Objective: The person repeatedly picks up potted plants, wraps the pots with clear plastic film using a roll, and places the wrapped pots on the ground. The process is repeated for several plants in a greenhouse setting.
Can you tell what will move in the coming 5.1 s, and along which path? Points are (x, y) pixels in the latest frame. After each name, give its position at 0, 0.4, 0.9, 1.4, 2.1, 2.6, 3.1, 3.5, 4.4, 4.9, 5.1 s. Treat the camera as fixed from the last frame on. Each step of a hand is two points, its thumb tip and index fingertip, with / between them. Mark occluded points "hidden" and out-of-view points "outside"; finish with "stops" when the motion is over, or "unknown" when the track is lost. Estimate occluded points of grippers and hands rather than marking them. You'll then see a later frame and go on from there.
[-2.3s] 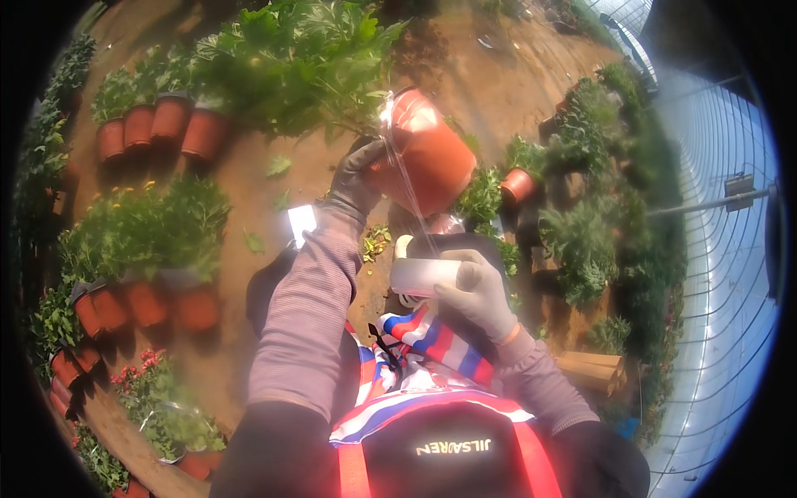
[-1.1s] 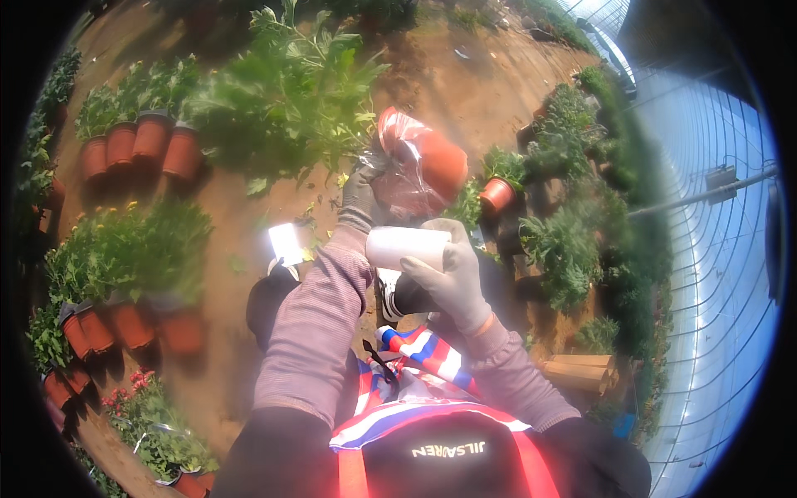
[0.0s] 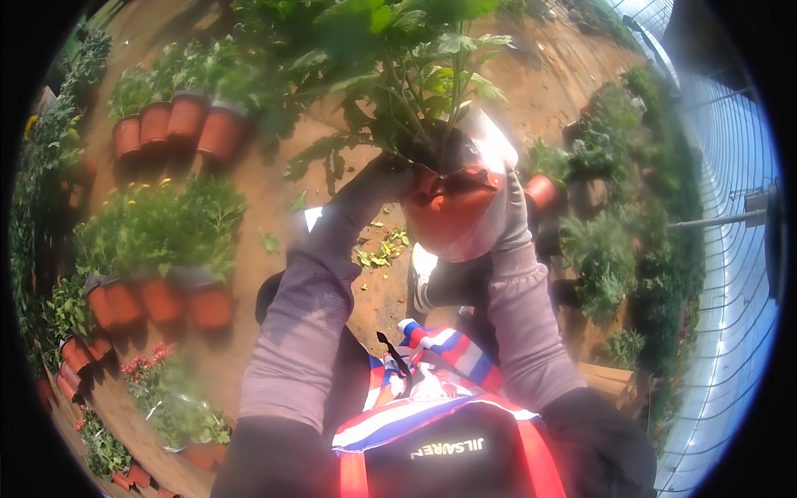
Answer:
leafy plant in orange pot: (451, 197) (453, 187) (452, 180) (433, 138) (430, 155) (442, 155) (432, 149) (417, 209) (426, 310) (433, 308) (435, 307)
roll of clear plastic film: (488, 137) (500, 113) (485, 113) (434, 281) (486, 84) (487, 76) (537, 68) (486, 153) (479, 247) (481, 243) (481, 236)
left hand: (417, 175)/(425, 158) (423, 170)/(427, 144) (435, 161)/(420, 130) (393, 124)/(401, 115) (393, 141)/(396, 121) (411, 155)/(410, 128) (392, 151)/(400, 132) (392, 197)/(372, 171) (441, 232)/(414, 204) (433, 196)/(414, 208) (431, 223)/(409, 222)
right hand: (484, 166)/(469, 153) (531, 126)/(505, 107) (503, 131)/(494, 110) (420, 278)/(429, 253) (520, 98)/(510, 85) (521, 87)/(517, 90) (540, 91)/(543, 73) (486, 166)/(492, 149) (459, 270)/(480, 241) (469, 263)/(494, 231) (478, 251)/(490, 225)

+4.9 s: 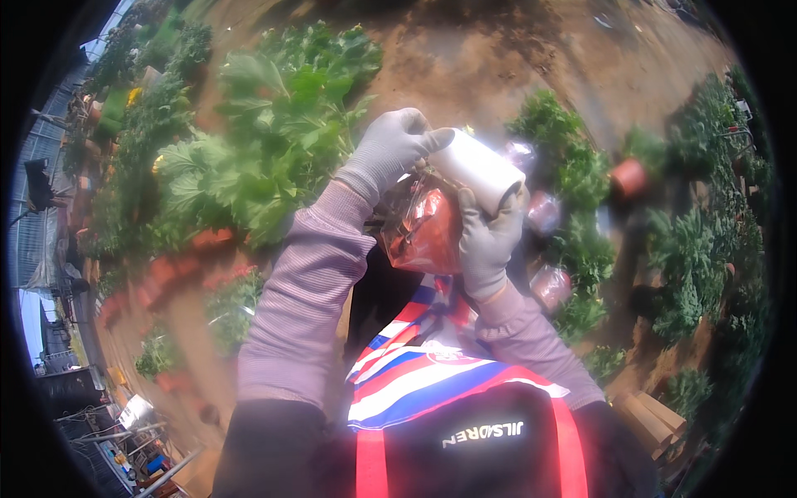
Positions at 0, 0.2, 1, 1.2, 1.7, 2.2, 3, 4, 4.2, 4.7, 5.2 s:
leafy plant in orange pot: (421, 224) (425, 225) (429, 196) (428, 135) (427, 108) (429, 121) (428, 113) (441, 108) (446, 114) (457, 101) (471, 118)
roll of clear plastic film: (477, 169) (478, 163) (457, 123) (482, 44) (458, 71) (448, 70) (422, 46) (417, 41) (395, 48) (428, 161) (504, 43)
left hand: (439, 128)/(427, 140) (437, 151)/(416, 149) (414, 201)/(410, 191) (390, 168)/(393, 142) (432, 121)/(440, 81) (414, 105)/(428, 92) (421, 105)/(421, 96) (418, 110)/(415, 67) (433, 106)/(414, 69) (452, 113)/(421, 79) (444, 113)/(437, 87)
right hand: (462, 187)/(494, 161) (471, 176)/(492, 156) (450, 146)/(459, 124) (478, 71)/(472, 57) (460, 75)/(474, 43) (447, 78)/(452, 56) (435, 53)/(428, 44) (432, 52)/(426, 35) (404, 81)/(402, 58) (426, 170)/(441, 143) (512, 72)/(510, 52)

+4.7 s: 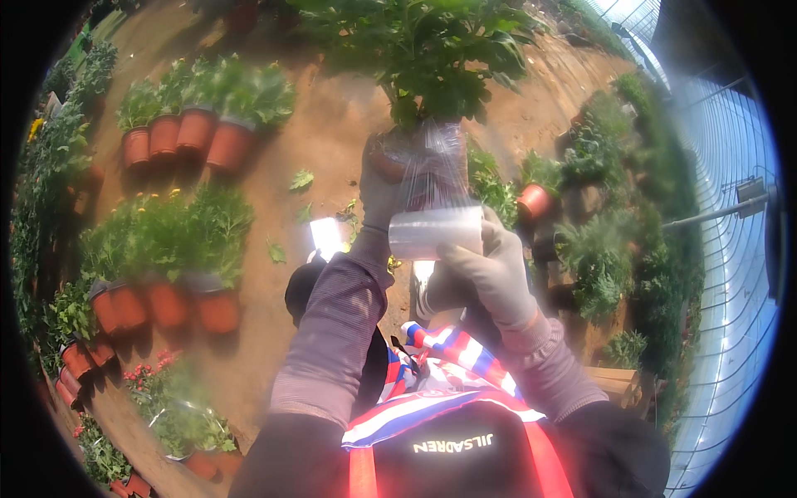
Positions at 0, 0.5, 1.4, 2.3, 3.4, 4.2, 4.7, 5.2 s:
leafy plant in orange pot: (427, 162) (432, 177) (453, 186) (417, 151) (428, 185) (390, 161) (272, 188) (272, 198)
roll of clear plastic film: (436, 233) (488, 114) (489, 126) (425, 266) (436, 123) (413, 191) (407, 211) (406, 197)
left hand: (424, 175)/(385, 136) (404, 172)/(398, 144) (426, 189)/(411, 139) (412, 188)/(380, 141) (416, 186)/(400, 143) (388, 160)/(384, 135) (275, 161)/(263, 142) (263, 178)/(247, 161)
right hand: (442, 243)/(443, 213) (498, 143)/(492, 121) (499, 147)/(486, 119) (431, 267)/(435, 255) (443, 139)/(444, 119) (421, 195)/(431, 191) (387, 230)/(402, 221) (327, 236)/(327, 233)

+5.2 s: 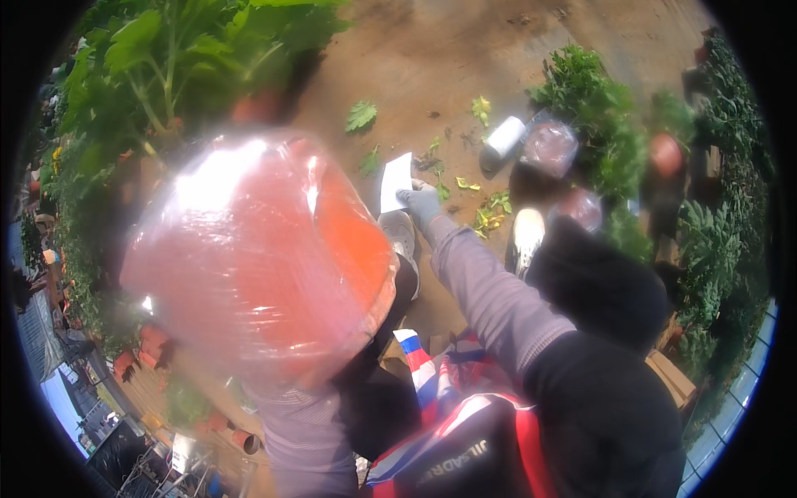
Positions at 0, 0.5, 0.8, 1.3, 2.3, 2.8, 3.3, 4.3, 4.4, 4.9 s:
leafy plant in orange pot: (255, 249) (343, 259) (601, 392) (662, 407) (535, 461) (495, 435) (471, 418) hidden hidden hidden
left hand: (220, 242)/(211, 188) (357, 205)/(323, 114) (600, 391)/(625, 317) (654, 408)/(691, 351) (725, 291)/(732, 253) unknown
right hand: (396, 190)/(398, 183) (424, 383)/(487, 226) (587, 439)/(613, 330) (656, 429)/(670, 390) (525, 478)/(533, 466) (483, 444)/(490, 433) (461, 428)/(467, 417) (589, 387)/(585, 383) (585, 353)/(582, 350) (495, 279)/(495, 280)

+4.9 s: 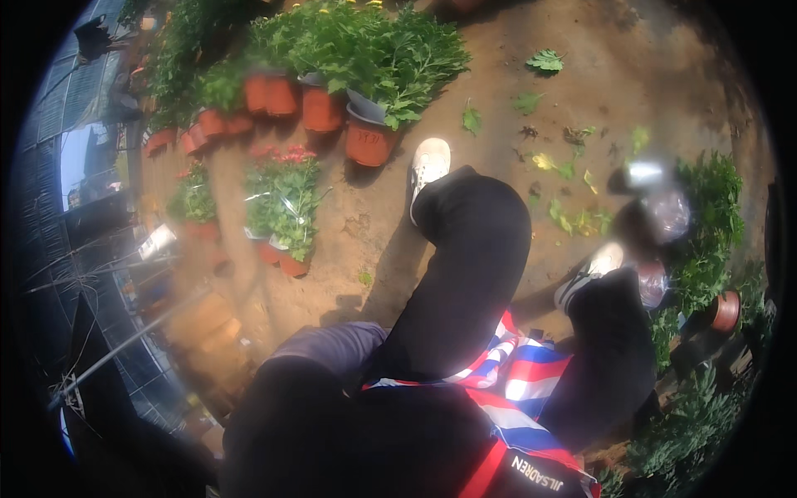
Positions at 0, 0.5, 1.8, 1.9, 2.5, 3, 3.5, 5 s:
white paper label: (365, 108) (365, 108) (418, 103) (432, 108) (485, 160) stops
leafy plant in orange pot: (369, 138) (369, 138) (369, 138) (369, 138) (379, 142) (424, 79) (587, 29) (638, 0)
left hand: (405, 300)/(402, 300) (343, 290)/(339, 290) (390, 118)/(392, 112) (405, 123)/(406, 119) (393, 132)/(382, 128) (407, 86)/(402, 77) (517, 17)/outside unknown
right hand: (546, 279)/(544, 281) (520, 266)/(517, 269) (493, 130)/(502, 101) (493, 139)/(497, 107) (539, 110)/(551, 95) (535, 111)/(551, 119) (635, 171)/(647, 81) (677, 149)/(670, 63)

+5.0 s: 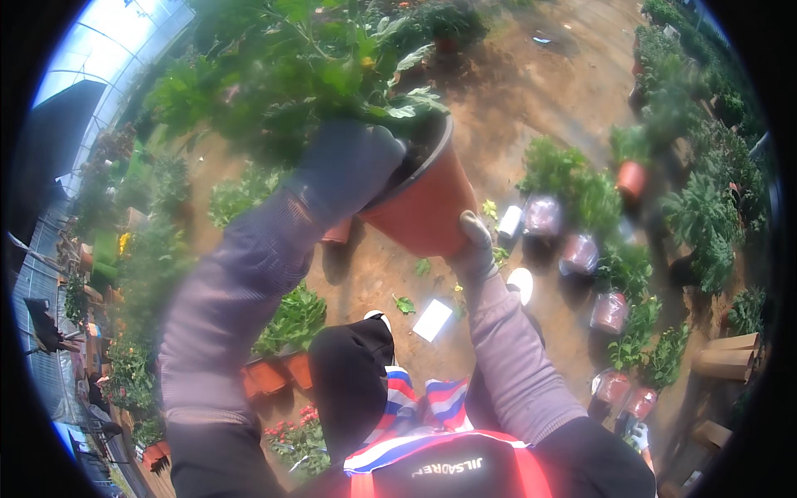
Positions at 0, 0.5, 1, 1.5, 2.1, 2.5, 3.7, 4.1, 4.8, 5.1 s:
leafy plant in orange pot: (417, 193) (440, 177) (451, 173) (465, 172) (469, 166) (461, 168) (358, 231) (379, 235) (415, 197) (403, 199)
left hand: (376, 154)/(373, 153) (370, 130)/(389, 115) (412, 128)/(397, 112) (405, 132)/(406, 123) (440, 32)/(442, 24) (457, 92)/(473, 76) (403, 235)/(383, 202) (378, 206)/(372, 192) (390, 159)/(385, 159) (393, 160)/(393, 163)
right hand: (473, 215)/(447, 183) (489, 205)/(464, 179) (494, 203)/(472, 175) (501, 196)/(478, 163) (491, 197)/(487, 160) (494, 193)/(480, 168) (412, 228)/(427, 177) (472, 233)/(439, 227) (478, 212)/(448, 190) (470, 204)/(444, 187)

